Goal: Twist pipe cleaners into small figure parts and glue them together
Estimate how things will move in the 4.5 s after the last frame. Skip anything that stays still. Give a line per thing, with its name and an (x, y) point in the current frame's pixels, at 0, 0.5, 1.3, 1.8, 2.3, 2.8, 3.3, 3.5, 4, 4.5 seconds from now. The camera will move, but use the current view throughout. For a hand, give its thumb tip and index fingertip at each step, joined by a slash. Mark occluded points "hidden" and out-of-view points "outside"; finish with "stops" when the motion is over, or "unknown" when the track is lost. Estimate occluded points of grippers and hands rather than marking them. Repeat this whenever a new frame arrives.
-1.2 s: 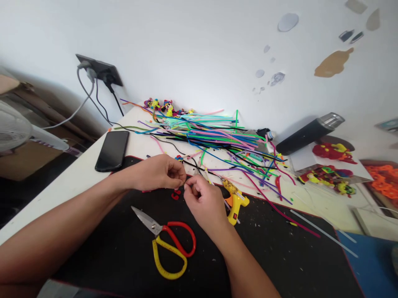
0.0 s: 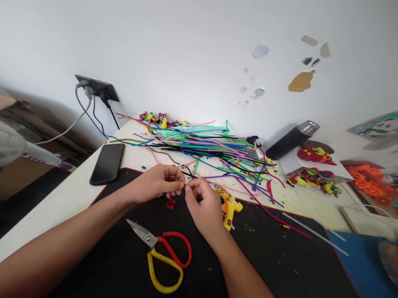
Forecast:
black pipe cleaner: (186, 185) (184, 185) (185, 185) (182, 186) (186, 182) (188, 182) (186, 185) (184, 186) (180, 190) (178, 191)
left hand: (187, 190)/(182, 188) (182, 192)/(179, 190) (185, 191)/(180, 189) (181, 192)/(178, 191) (189, 182)/(182, 183) (193, 186)/(185, 184) (188, 190)/(182, 188) (185, 191)/(181, 189) (179, 195)/(177, 194) (169, 197)/(171, 197)
right hand: (187, 189)/(187, 191) (185, 190)/(184, 194) (186, 191)/(185, 195) (184, 191)/(183, 195) (187, 186)/(187, 189) (189, 185)/(188, 187) (187, 188)/(187, 193) (184, 191)/(185, 195) (182, 193)/(182, 198) (178, 197)/(179, 202)

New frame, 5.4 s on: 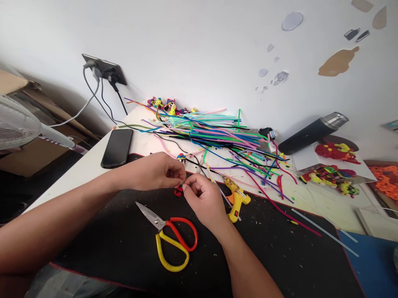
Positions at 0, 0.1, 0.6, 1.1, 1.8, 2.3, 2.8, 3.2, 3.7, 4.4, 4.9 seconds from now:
black pipe cleaner: (184, 182) (186, 180) (193, 175) (193, 175) (192, 175) (192, 176) (194, 175) (190, 176) (188, 180) (188, 180) (185, 183)
left hand: (181, 184)/(180, 187) (184, 182)/(182, 185) (196, 176)/(192, 177) (193, 174)/(192, 176) (196, 177)/(189, 178) (195, 180)/(188, 180) (198, 179)/(190, 179) (191, 185)/(186, 182) (185, 187)/(184, 185) (183, 185)/(180, 188) (175, 183)/(175, 188)
right hand: (185, 186)/(186, 191) (186, 184)/(188, 189) (193, 176)/(194, 180) (193, 176)/(195, 180) (192, 177)/(193, 181) (192, 177)/(193, 182) (194, 176)/(194, 181) (189, 181)/(192, 186) (188, 184)/(190, 188) (187, 185)/(190, 189) (185, 189)/(187, 192)

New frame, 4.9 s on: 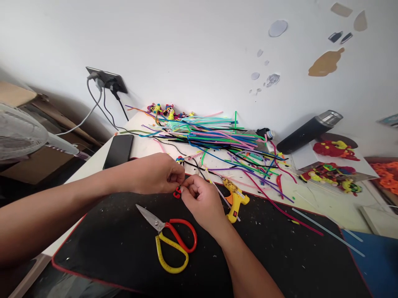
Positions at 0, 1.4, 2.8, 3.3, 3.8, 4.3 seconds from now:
left hand: (172, 184)/(172, 189) (181, 178)/(182, 180) stops
right hand: (183, 190)/(184, 193) (183, 181)/(187, 186) stops

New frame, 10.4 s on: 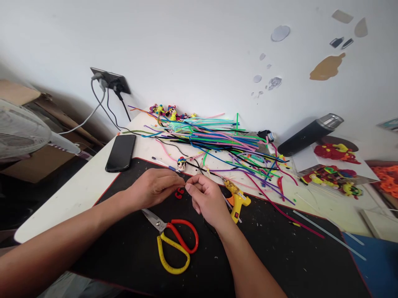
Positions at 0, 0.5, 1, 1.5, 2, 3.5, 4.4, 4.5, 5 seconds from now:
black pipe cleaner: (185, 184) (187, 182) (205, 213) (207, 215) (205, 215) (192, 177) (190, 179) (189, 178) (187, 177)
left hand: (180, 184)/(184, 189) (186, 183)/(185, 186) (184, 185)/(184, 188) (189, 183)/(185, 186) (182, 179)/(182, 183) (191, 178)/(187, 179) (193, 180)/(188, 178) (193, 179)/(187, 177) (190, 178)/(187, 171)
right hand: (186, 184)/(188, 188) (186, 182)/(189, 188) (196, 173)/(196, 180) (196, 175)/(194, 180) (195, 175)/(195, 179) (194, 175)/(193, 180) (190, 180)/(190, 186) (188, 182)/(190, 188) (189, 180)/(190, 181)

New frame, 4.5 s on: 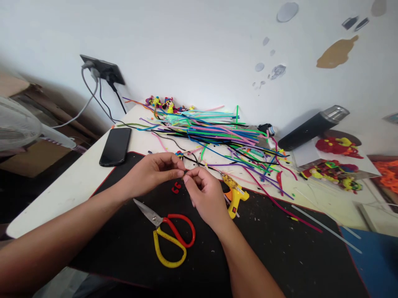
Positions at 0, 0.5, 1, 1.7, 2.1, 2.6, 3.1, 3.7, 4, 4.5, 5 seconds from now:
black pipe cleaner: (185, 173) (183, 172) (182, 173) (183, 175) (183, 175) (183, 177) (181, 181) stops
left hand: (188, 174)/(183, 172) (186, 173)/(183, 166) (186, 174)/(183, 168) (185, 177)/(180, 178) (184, 177)/(178, 179) (184, 177)/(179, 181) (182, 182)/(176, 184) (184, 182)/(176, 182) (182, 182)/(175, 182) (178, 179)/(176, 178) (176, 180)/(179, 182)

